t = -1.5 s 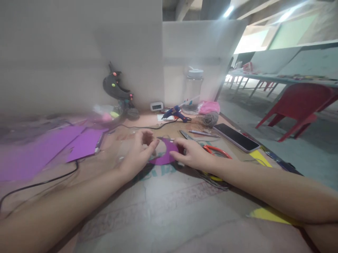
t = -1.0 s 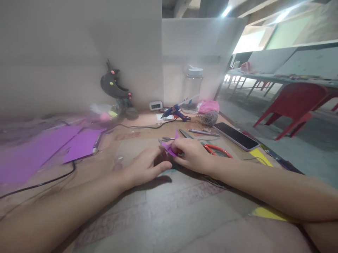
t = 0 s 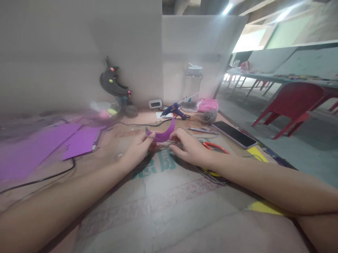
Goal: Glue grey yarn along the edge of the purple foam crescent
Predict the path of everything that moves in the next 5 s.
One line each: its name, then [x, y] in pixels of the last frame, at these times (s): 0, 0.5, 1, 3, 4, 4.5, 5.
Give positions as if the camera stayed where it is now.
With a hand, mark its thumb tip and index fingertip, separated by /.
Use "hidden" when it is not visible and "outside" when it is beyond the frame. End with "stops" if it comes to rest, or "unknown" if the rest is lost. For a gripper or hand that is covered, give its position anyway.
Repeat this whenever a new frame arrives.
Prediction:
purple foam crescent: [164, 136] [165, 136] [172, 149] [169, 145] [170, 150] stops
blue hot glue gun: [171, 109] [171, 109] [171, 109] [189, 137] [186, 143] stops
left hand: [159, 133]/[163, 136] [158, 133]/[161, 138] [163, 141]/[165, 143] [159, 138]/[155, 144] [160, 143]/[157, 148] stops
right hand: [172, 146]/[171, 141] [171, 155]/[164, 154] [191, 118]/[188, 114] [181, 143]/[186, 144] [178, 149]/[183, 148] [177, 148]/[181, 146] [178, 149]/[181, 145]

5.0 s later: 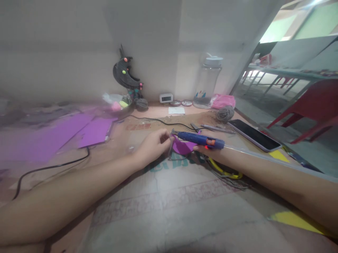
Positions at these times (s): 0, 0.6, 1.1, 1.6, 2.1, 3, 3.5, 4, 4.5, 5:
purple foam crescent: [183, 148] [183, 146] [182, 146] [185, 148] [187, 149] [179, 127] [182, 134] [186, 150] stops
blue hot glue gun: [200, 140] [200, 139] [201, 139] [209, 116] [192, 98] [184, 103] stops
left hand: [174, 138]/[169, 143] [173, 138]/[169, 143] [174, 137]/[169, 143] [174, 138]/[169, 144] [175, 139]/[171, 145] [165, 124]/[164, 131] [170, 130]/[167, 136] [174, 135]/[170, 141] [174, 134]/[170, 141] [176, 137]/[171, 142]
right hand: [192, 146]/[194, 143] [191, 145]/[198, 146] [191, 144]/[200, 145] [203, 121]/[200, 126] [192, 104]/[194, 105] [198, 108]/[202, 111] [186, 150]/[187, 153] [205, 111]/[206, 116] [182, 130]/[176, 125] [179, 136]/[181, 134]

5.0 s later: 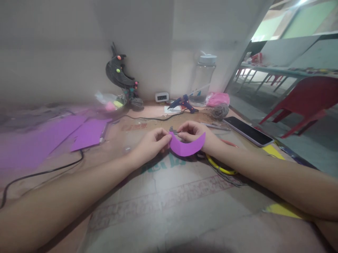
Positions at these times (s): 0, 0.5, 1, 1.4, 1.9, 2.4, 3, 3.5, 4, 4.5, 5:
purple foam crescent: [186, 149] [187, 151] [188, 153] [189, 154] [184, 162] [180, 168] [182, 170] [183, 171] [184, 165] stops
small thread snips: [184, 133] [184, 133] [184, 133] [184, 133] [184, 133] [184, 133] [179, 134] [184, 130] [197, 126] [190, 135] [198, 138]
left hand: [173, 136]/[168, 142] [173, 137]/[170, 142] [174, 139]/[171, 144] [174, 140]/[171, 145] [174, 143]/[171, 148] [174, 145]/[171, 151] [178, 146]/[175, 152] [179, 149]/[175, 153] [176, 144]/[171, 154] [179, 146]/[181, 147] [179, 144]/[174, 148]
right hand: [176, 135]/[178, 132] [177, 133]/[180, 134] [177, 133]/[180, 134] [178, 131]/[178, 138] [189, 114]/[186, 117] unknown

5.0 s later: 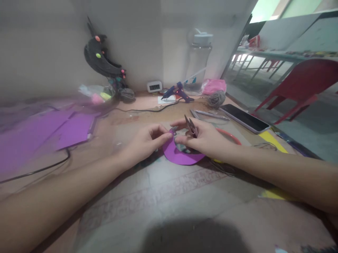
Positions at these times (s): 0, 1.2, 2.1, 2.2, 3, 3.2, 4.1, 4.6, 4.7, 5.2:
purple foam crescent: [178, 157] [182, 163] [180, 168] [180, 166] [175, 165] [169, 166] [173, 162] [171, 159] stops
small thread snips: [192, 128] [194, 129] [191, 130] [190, 131] [188, 132] [185, 128] [182, 128] stops
left hand: [172, 136]/[168, 140] [172, 134]/[171, 138] [173, 136]/[168, 144] [173, 136]/[169, 144] [173, 137]/[172, 139] [173, 136]/[175, 134] [171, 134]/[173, 131] [171, 134]/[173, 132] stops
right hand: [174, 141]/[172, 129] [175, 136]/[178, 139] [174, 140]/[177, 141] [174, 140]/[177, 141] [175, 141]/[177, 141] [179, 136]/[179, 131] [183, 133]/[181, 125] stops

